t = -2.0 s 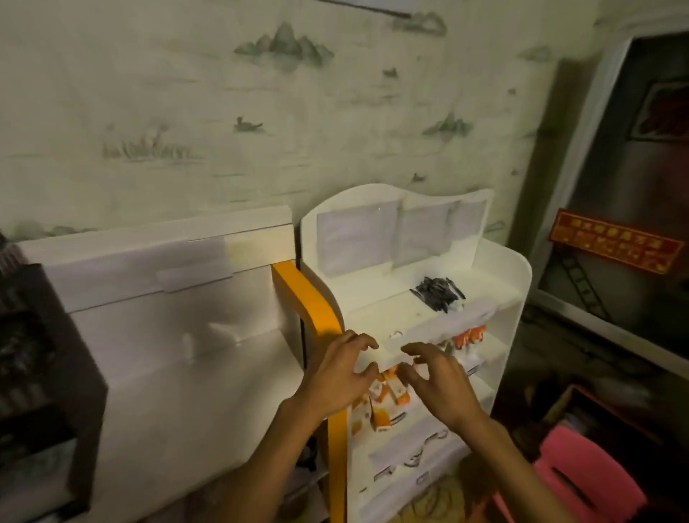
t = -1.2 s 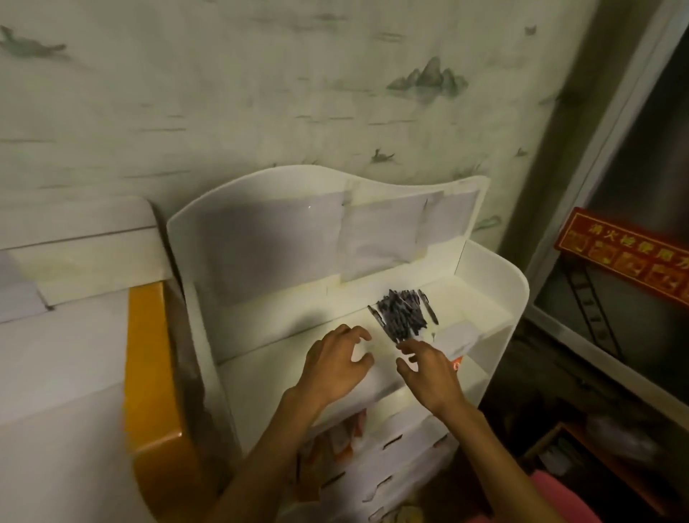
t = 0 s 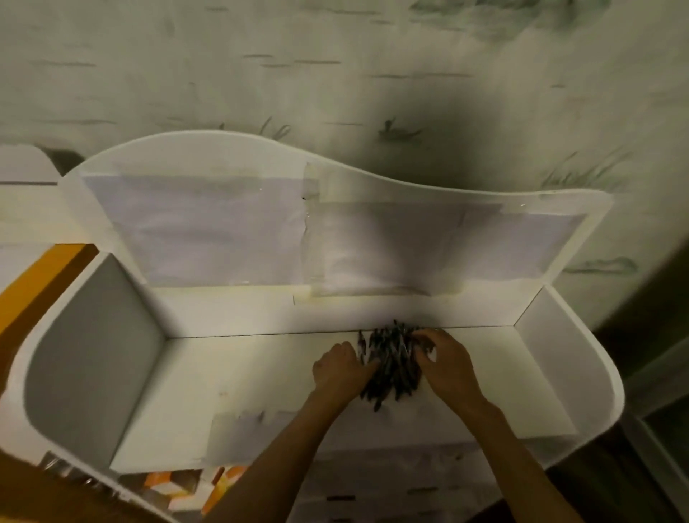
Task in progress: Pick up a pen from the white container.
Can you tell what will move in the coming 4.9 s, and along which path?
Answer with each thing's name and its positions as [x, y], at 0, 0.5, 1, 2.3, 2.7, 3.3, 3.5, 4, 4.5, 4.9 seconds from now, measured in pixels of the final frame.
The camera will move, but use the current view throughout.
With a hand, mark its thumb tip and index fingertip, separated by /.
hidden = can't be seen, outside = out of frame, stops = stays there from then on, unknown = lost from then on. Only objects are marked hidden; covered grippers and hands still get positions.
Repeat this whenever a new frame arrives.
bunch of black pens: [366, 354] [365, 349] [355, 330] [393, 333] [345, 330] [293, 337] [296, 352] [273, 313] [103, 303] outside
left hand: [378, 357]/[348, 356] [382, 363]/[351, 358] [356, 349]/[343, 330] [406, 341]/[391, 326] [351, 339]/[348, 351] [325, 343]/[312, 353] [320, 355]/[309, 361] [285, 335]/[281, 338] [114, 316]/[114, 305] outside
right hand: [416, 349]/[412, 335] [430, 357]/[423, 345] [431, 355]/[426, 342] [439, 354]/[433, 342] [405, 343]/[399, 331] [380, 341]/[372, 328] [384, 345]/[377, 334] [348, 329]/[338, 319] [196, 309]/[184, 294] outside

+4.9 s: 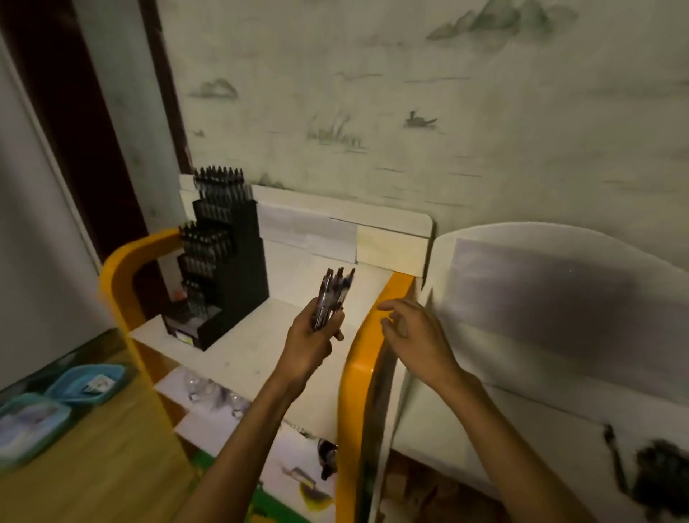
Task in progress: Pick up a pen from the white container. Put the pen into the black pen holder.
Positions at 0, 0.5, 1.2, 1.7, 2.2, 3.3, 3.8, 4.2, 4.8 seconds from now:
bunch of black pens: [331, 300] [189, 296] [154, 244] [160, 242] [165, 244] [164, 240] [170, 244] [176, 248] [174, 248]
black pen: hidden hidden hidden hidden [171, 243] [192, 281] [200, 298] [202, 299] hidden
left hand: [340, 311]/[341, 303] [195, 308]/[199, 312] [159, 257]/[162, 248] [161, 257]/[164, 250] [162, 254]/[170, 248] [161, 247]/[167, 251] [165, 252]/[168, 256] [169, 256]/[175, 260] [171, 255]/[175, 258]
right hand: [382, 320]/[375, 307] [252, 308]/[251, 294] [198, 258]/[198, 250] [191, 258]/[192, 252] [169, 243]/[169, 239] [194, 276]/[197, 277] [202, 292]/[205, 294] [205, 293]/[207, 297] [173, 247]/[178, 247]

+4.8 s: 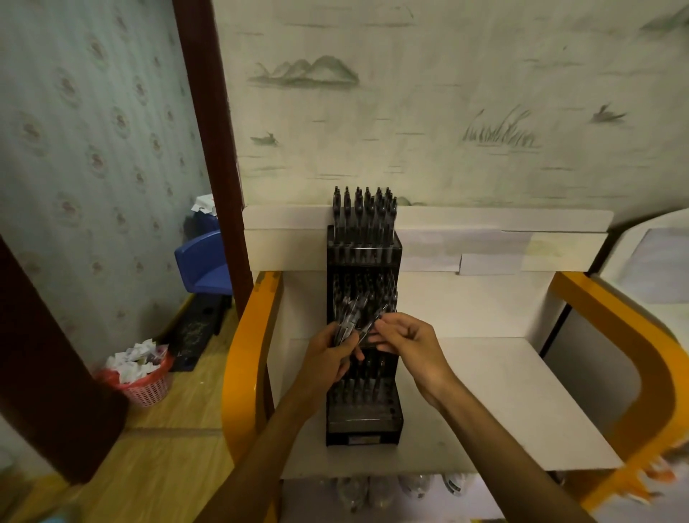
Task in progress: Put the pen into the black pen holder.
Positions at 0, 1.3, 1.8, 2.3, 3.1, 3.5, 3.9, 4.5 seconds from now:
bunch of black pens: [350, 322] [307, 314] [308, 314] [331, 325] [303, 314] [303, 313] [302, 312] [313, 323]
black pen: [370, 326] [391, 372] [390, 373] hidden hidden hidden hidden hidden
black pen: hidden hidden hidden [352, 322] [344, 364] [335, 375] [335, 387] hidden
left hand: [354, 333]/[359, 336] [311, 325]/[318, 321] [311, 326]/[315, 333] [336, 333]/[349, 341] [311, 322]/[311, 330] [308, 322]/[309, 331] [309, 325]/[311, 330] [326, 338]/[321, 336]
right hand: [379, 323]/[373, 320] [393, 361]/[392, 359] [393, 351]/[393, 366] [360, 320]/[356, 313] [350, 351]/[348, 340] [341, 365]/[338, 364] [339, 378]/[339, 383] [339, 316]/[335, 317]

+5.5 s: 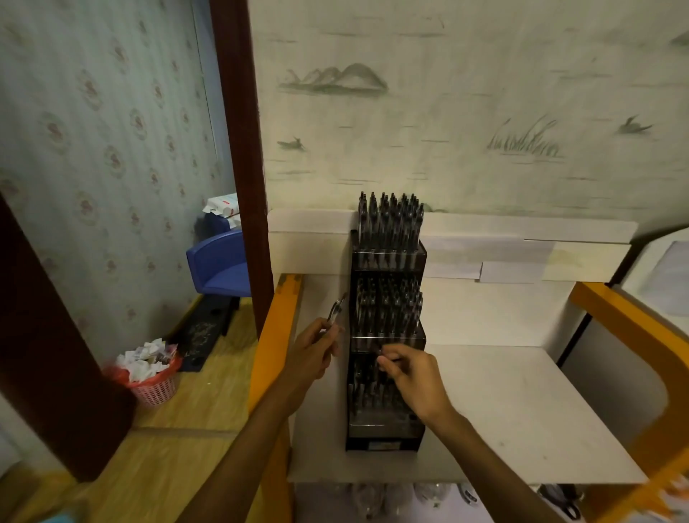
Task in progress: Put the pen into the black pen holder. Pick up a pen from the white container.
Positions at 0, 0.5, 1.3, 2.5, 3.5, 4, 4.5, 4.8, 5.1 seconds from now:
black pen: [377, 369] [370, 385] hidden hidden hidden hidden hidden hidden hidden
black pen: hidden hidden [362, 335] [380, 379] hidden hidden hidden hidden hidden
left hand: [336, 328]/[342, 333] [333, 329]/[342, 333] [354, 349]/[358, 344] [355, 333]/[357, 320] [572, 375]/[573, 352] outside outside outside outside
right hand: [379, 358]/[379, 347] [372, 373]/[372, 372] [374, 332]/[370, 327] [381, 368]/[383, 368] [591, 396]/[586, 380] outside outside outside outside

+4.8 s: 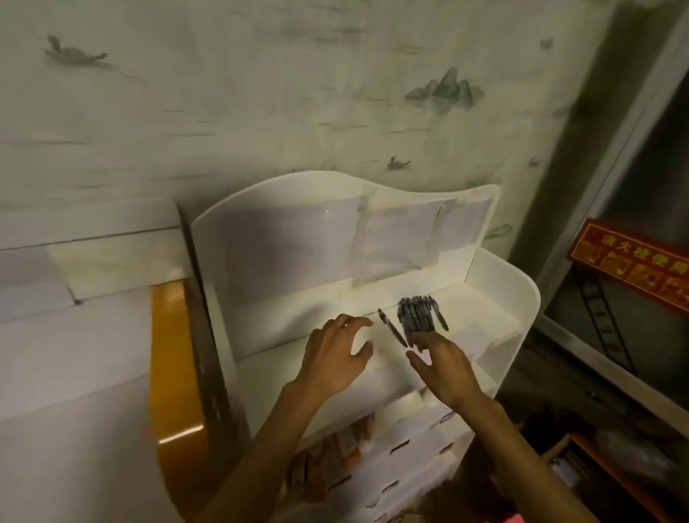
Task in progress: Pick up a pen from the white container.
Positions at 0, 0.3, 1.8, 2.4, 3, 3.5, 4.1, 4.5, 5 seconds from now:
bunch of black pens: hidden hidden [394, 318] [385, 318] [367, 286] [374, 304] [398, 309] [392, 302] [402, 305]
left hand: [371, 340]/[371, 321] [383, 334]/[380, 320] [406, 319]/[382, 322] [386, 320]/[380, 326] [379, 290]/[378, 301] [388, 290]/[383, 302] [403, 317]/[394, 323] [405, 309]/[390, 305] [417, 315]/[402, 323]
right hand: [408, 353]/[408, 337] [420, 335]/[416, 327] [445, 303]/[437, 295] [452, 309]/[445, 299] [449, 309]/[441, 300] stops

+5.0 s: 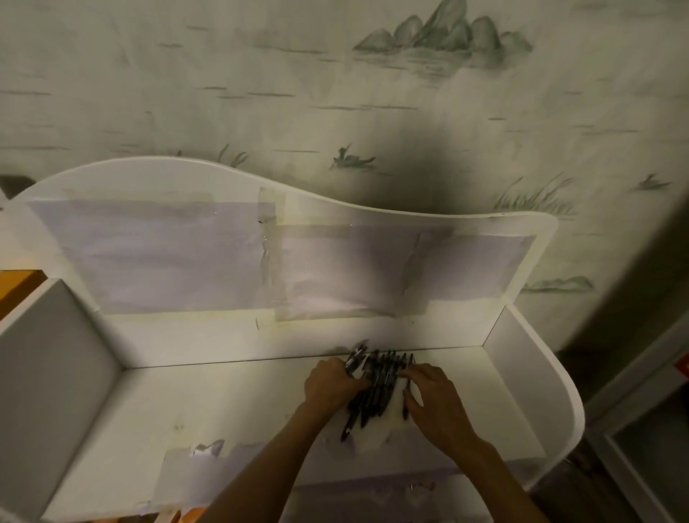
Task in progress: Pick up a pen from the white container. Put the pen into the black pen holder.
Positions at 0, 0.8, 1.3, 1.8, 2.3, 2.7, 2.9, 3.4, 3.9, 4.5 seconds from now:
bunch of black pens: [355, 359] [292, 354] [261, 377] [200, 328] outside outside outside outside outside outside
left hand: [370, 381]/[349, 383] [319, 348]/[317, 347] [288, 381]/[273, 397] [231, 341]/[218, 357] outside outside outside outside outside outside
right hand: [407, 388]/[400, 371] [364, 377]/[355, 358] [358, 382]/[349, 364] [288, 345]/[278, 329] [80, 354]/[60, 331] outside outside outside outside outside

